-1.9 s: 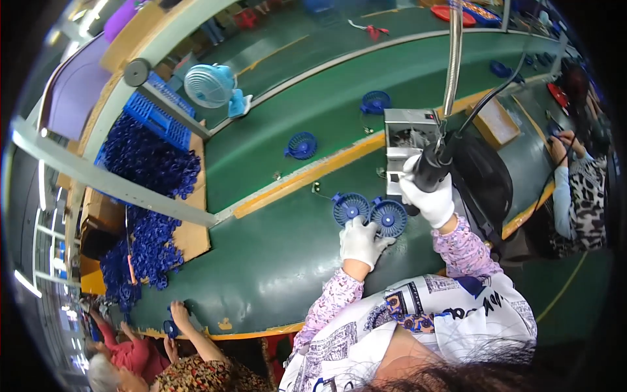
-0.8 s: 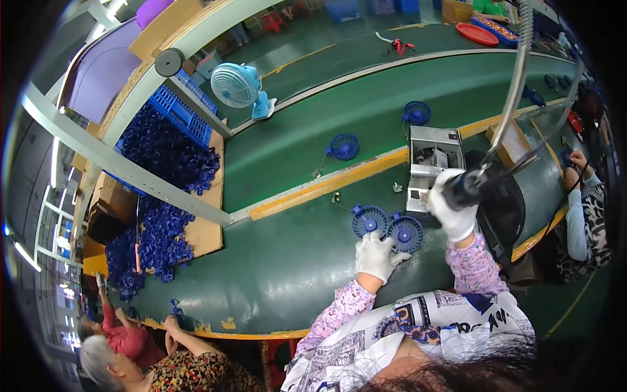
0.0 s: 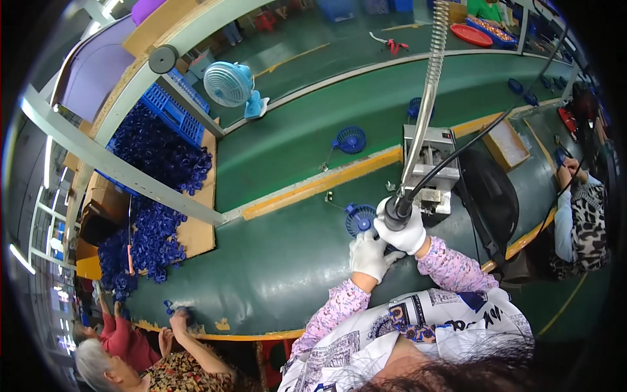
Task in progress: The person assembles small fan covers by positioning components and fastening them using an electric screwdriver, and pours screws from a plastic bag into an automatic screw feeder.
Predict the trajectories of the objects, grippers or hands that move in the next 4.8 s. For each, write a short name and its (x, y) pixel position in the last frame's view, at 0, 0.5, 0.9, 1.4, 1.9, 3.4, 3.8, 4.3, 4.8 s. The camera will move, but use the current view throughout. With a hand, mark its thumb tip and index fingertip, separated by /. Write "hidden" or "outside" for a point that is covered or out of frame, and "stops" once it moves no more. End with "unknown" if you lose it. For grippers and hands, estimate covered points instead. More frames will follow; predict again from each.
black electric screwdriver: (398, 211) (451, 191) (443, 194) (401, 205) (461, 177) (442, 196) (457, 170) (442, 190) (419, 200)
blue round fan cover: (362, 220) (372, 229) (385, 230) (378, 234) (384, 233) (275, 173) stops
blue round fan cover: (401, 237) (404, 246) (416, 250) (376, 113) stops
blue round fan cover: hidden (242, 267) (242, 267) (242, 267) (242, 267) (242, 267) (244, 266) (400, 232) (404, 232)
left hand: (400, 253)/(386, 239) (402, 267)/(389, 254) (410, 275)/(398, 260) (411, 277)/(399, 262) (411, 279)/(402, 262) (318, 209)/(298, 195) (263, 269)/(252, 269) (398, 256)/(394, 251) (398, 255)/(387, 243)
right hand: (376, 225)/(379, 214) (414, 198)/(421, 182) (407, 203)/(415, 189) (377, 219)/(381, 207) (425, 183)/(433, 170) (407, 208)/(417, 189) (426, 176)/(433, 164) (408, 201)/(416, 186) (392, 214)/(399, 200)

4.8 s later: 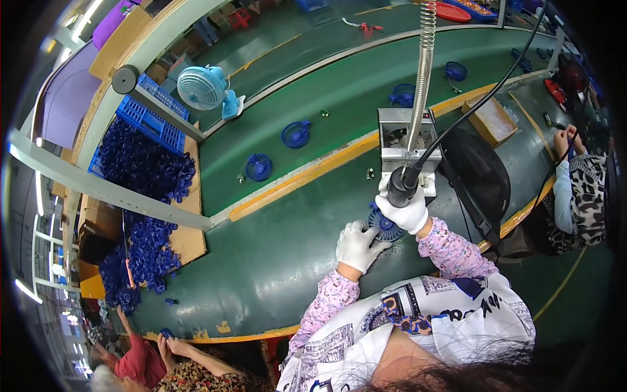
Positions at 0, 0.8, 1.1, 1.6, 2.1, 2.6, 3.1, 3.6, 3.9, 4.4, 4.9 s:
black electric screwdriver: (403, 186) (434, 171) (399, 196) (386, 207) (398, 182) (397, 176) (399, 184) (398, 184) (385, 190) (378, 192) (386, 193)
blue round fan cover: (386, 223) (385, 222) (379, 231) (302, 212) (220, 189) stops
left hand: (388, 243)/(377, 232) (391, 243)/(379, 237) (392, 242)/(379, 235) (391, 242)/(380, 232) (328, 220)/(322, 213) (364, 229)/(361, 221) stops
right hand: (376, 203)/(382, 188) (401, 180)/(410, 163) (372, 210)/(376, 197) (362, 223)/(366, 209) (376, 214)/(375, 191) (371, 219)/(377, 219) (370, 222)/(377, 220) (370, 221)/(376, 220) (362, 223)/(368, 223) stops

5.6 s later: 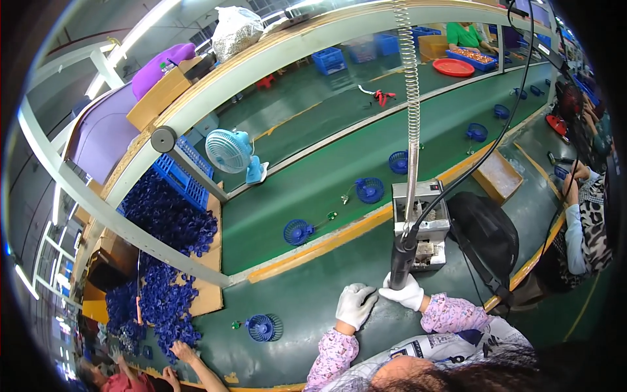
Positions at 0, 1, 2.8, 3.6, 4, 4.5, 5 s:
black electric screwdriver: (403, 259) (407, 254) (410, 252) (441, 240) (443, 216) (428, 246) (409, 258)
blue round fan cover: (264, 327) (264, 327) (264, 327) (260, 325) (331, 299) (399, 287) (398, 289)
left hand: (375, 297)/(373, 291) (376, 296)/(372, 289) (377, 295)/(374, 288) (277, 332)/(263, 330) (336, 316)/(328, 314) (401, 307)/(390, 302) (402, 307)/(390, 302)
right hand: (379, 291)/(384, 290) (380, 289)/(388, 287) (382, 289)/(389, 287) (420, 257)/(414, 233) (415, 228)/(417, 219) (401, 261)/(404, 249) (386, 278)/(389, 269)

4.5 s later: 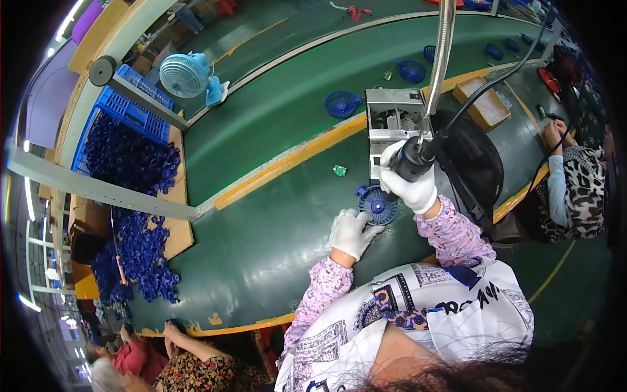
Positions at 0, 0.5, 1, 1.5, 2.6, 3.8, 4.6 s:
black electric screwdriver: (411, 160) (389, 172) (429, 135) (382, 182) (419, 137) (408, 163) (433, 137)
blue round fan cover: (378, 205) (377, 207) (377, 206) (374, 220) (253, 151) stops
blue round fan cover: hidden hidden hidden (231, 265) (256, 239) (380, 209) (380, 209)
left hand: (380, 228)/(368, 222) (381, 228)/(368, 222) (380, 228)/(368, 222) (382, 226)/(369, 218) (270, 248)/(258, 249) (381, 233)/(370, 225) (382, 232)/(369, 226)
right hand: (380, 175)/(384, 161) (364, 194)/(366, 184) (396, 147)/(401, 138) (355, 201)/(356, 186) (384, 152)/(390, 139) (378, 177)/(382, 164) (397, 146)/(401, 134)

